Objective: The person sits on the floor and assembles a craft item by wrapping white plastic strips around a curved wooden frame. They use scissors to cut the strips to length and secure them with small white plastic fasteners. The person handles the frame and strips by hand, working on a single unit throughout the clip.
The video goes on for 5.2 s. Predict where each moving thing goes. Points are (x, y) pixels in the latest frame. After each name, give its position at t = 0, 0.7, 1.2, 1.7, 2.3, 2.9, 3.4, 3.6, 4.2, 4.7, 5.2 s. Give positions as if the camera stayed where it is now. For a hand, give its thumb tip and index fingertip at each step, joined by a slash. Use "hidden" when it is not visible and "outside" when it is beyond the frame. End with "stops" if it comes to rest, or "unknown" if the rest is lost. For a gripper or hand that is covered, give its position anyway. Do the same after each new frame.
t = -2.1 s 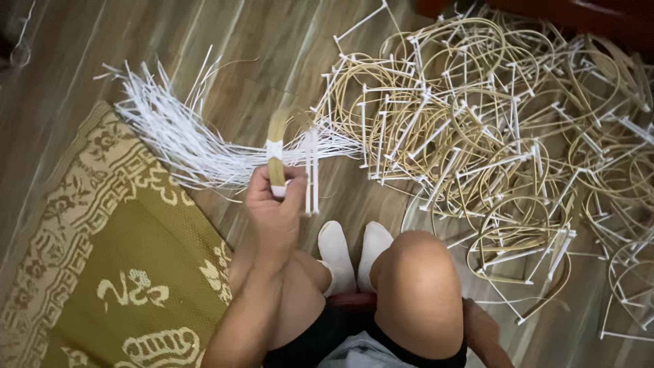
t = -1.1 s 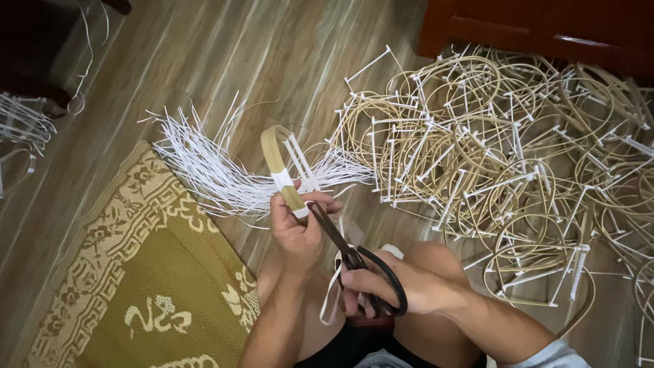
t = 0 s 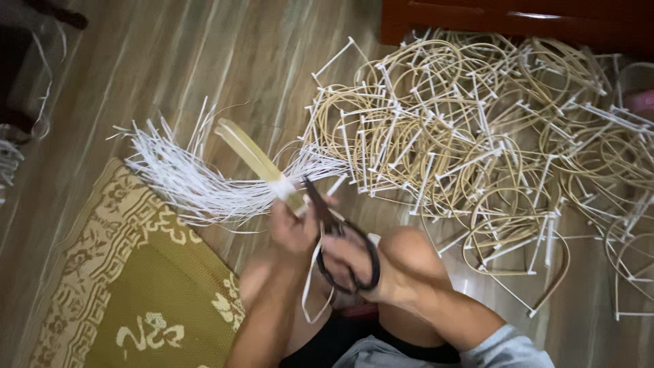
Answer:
curved wooden frame with white wrapping: (278, 185) (316, 165) (333, 203) (355, 193) (251, 154) (352, 172) (313, 176) (324, 189) (399, 136) (433, 137) (429, 87)
black scissors: (334, 231) (376, 217) (374, 189) (393, 154) (463, 303) (474, 317) hidden hidden hidden hidden hidden
white plastic strip: (310, 281) (348, 243) (328, 232) (351, 219) (253, 181) (376, 200) (316, 208) (301, 210) (269, 215) (258, 251) (273, 246)
left hand: (318, 205)/(307, 189) (321, 200)/(321, 184) (332, 245)/(335, 244) (351, 245)/(354, 239) (267, 197)/(267, 188) (346, 213)/(349, 205) (282, 184)/(303, 169) (313, 174)/(319, 165) (263, 209)/(259, 199) (273, 237)/(268, 229) (198, 224)/(196, 208)
right hand: (325, 236)/(329, 252) (372, 247)/(380, 238) (355, 204)/(374, 198) (388, 170)/(404, 167) (451, 299)/(466, 296) (436, 208)/(441, 183) (392, 180)/(394, 128) (351, 211)/(340, 186) (401, 170)/(400, 169) (434, 171)/(435, 174) (418, 132)/(416, 129)

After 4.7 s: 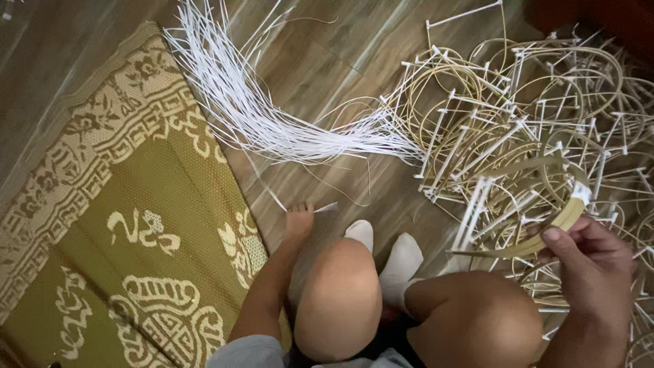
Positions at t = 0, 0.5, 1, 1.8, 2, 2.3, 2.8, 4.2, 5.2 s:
curved wooden frame with white wrapping: (579, 192) outside (570, 191) (493, 271) (472, 320) (473, 356) (452, 322) (436, 305) (467, 342)
white plastic strip: (291, 210) (336, 238) (496, 338) outside (450, 267) (518, 345) (376, 338) outside outside
left hand: (312, 200)/(309, 188) (274, 193)/(278, 171) (532, 345)/(530, 337) (428, 294)/(434, 298) (417, 279)/(417, 282) outside outside/(386, 363) (379, 352)/(378, 346) outside
right hand: (554, 231)/(554, 233) (621, 207)/(622, 203) (516, 249)/(508, 231) (580, 292)/(580, 262) (485, 291)/(477, 267) outside/(521, 349) outside outside outside

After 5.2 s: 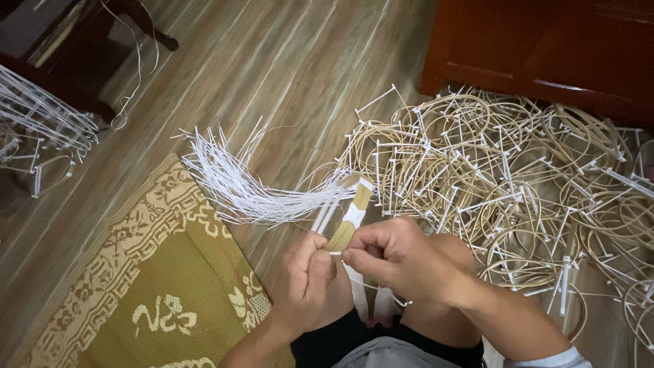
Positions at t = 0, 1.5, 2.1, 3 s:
curved wooden frame with white wrapping: (354, 215) (361, 211) (424, 261) (411, 234)
white plastic strip: (337, 252) (342, 250) (371, 244) (352, 230)
left hand: (325, 252)/(330, 259) (333, 250)/(333, 262) (369, 269)/(377, 286) (361, 252)/(367, 265)
right hand: (347, 255)/(366, 272) (351, 251)/(357, 257) (346, 226)/(339, 224) (323, 222)/(314, 214)

